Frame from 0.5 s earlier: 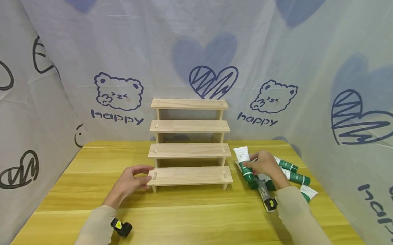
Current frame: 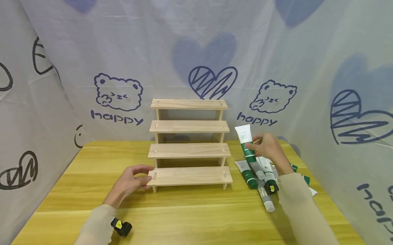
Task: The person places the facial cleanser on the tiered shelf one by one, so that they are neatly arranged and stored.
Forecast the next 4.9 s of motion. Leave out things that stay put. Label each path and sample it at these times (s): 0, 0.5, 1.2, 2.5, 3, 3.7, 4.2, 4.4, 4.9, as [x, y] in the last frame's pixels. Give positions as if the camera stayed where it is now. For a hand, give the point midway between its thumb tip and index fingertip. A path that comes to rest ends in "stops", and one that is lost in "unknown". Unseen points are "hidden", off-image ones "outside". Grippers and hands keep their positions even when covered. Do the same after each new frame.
white and green cleanser tube: [247, 143] [241, 127] [221, 107] [185, 88] [177, 88] [170, 87] stops
right hand: [245, 143] [240, 127] [222, 108] [187, 91] [179, 90] [172, 90] [174, 90] [177, 92] [189, 106]

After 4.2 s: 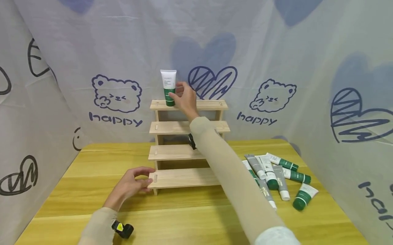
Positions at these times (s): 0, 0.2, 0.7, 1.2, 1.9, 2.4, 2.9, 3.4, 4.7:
right hand: [173, 91] [176, 92] [189, 107] [213, 128] [234, 152] [245, 156] [250, 160] [250, 165] [251, 173]

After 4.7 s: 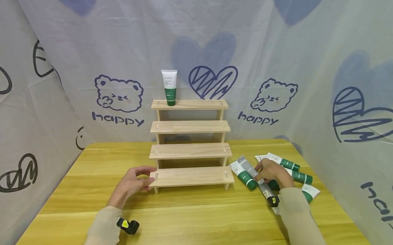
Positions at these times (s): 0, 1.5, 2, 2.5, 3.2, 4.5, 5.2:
gray cleanser tube: [249, 168] [249, 141] [240, 127] [234, 117] [220, 99] [201, 85] [193, 86]
right hand: [252, 172] [251, 150] [242, 136] [235, 128] [220, 112] [200, 98] [192, 98]

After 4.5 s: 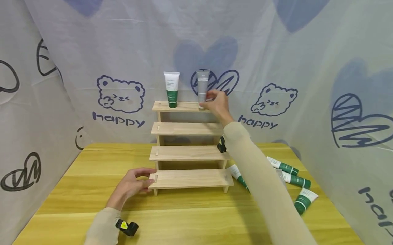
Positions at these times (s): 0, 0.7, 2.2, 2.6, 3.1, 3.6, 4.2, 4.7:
gray cleanser tube: [203, 87] [195, 88] stops
right hand: [201, 100] [193, 100] [195, 101] [207, 102] [221, 110] [236, 120] [251, 134] [251, 149]

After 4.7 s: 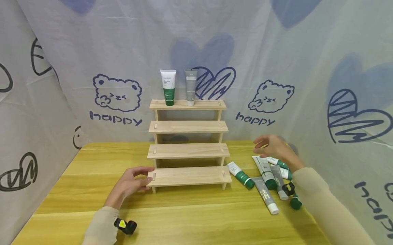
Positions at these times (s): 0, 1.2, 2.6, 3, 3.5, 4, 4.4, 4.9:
white and green cleanser tube: [241, 176] [241, 176] [239, 175] [240, 170] [242, 161] [239, 156] [240, 153] [241, 148]
right hand: [249, 146] [239, 169] [238, 173] [241, 170] [243, 161] [242, 158] [243, 158] [243, 152]

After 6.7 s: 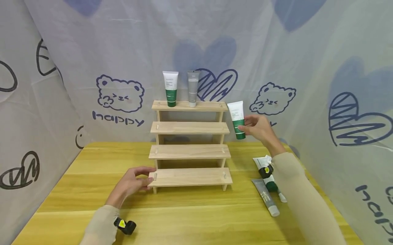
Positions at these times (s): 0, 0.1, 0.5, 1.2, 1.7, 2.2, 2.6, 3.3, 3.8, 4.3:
white and green cleanser tube: [238, 120] [238, 118] [236, 111] [228, 98] [220, 92] [216, 89] stops
right hand: [237, 123] [237, 121] [235, 114] [227, 102] [220, 97] [216, 94] [214, 95] [214, 96] [213, 98] [212, 99]

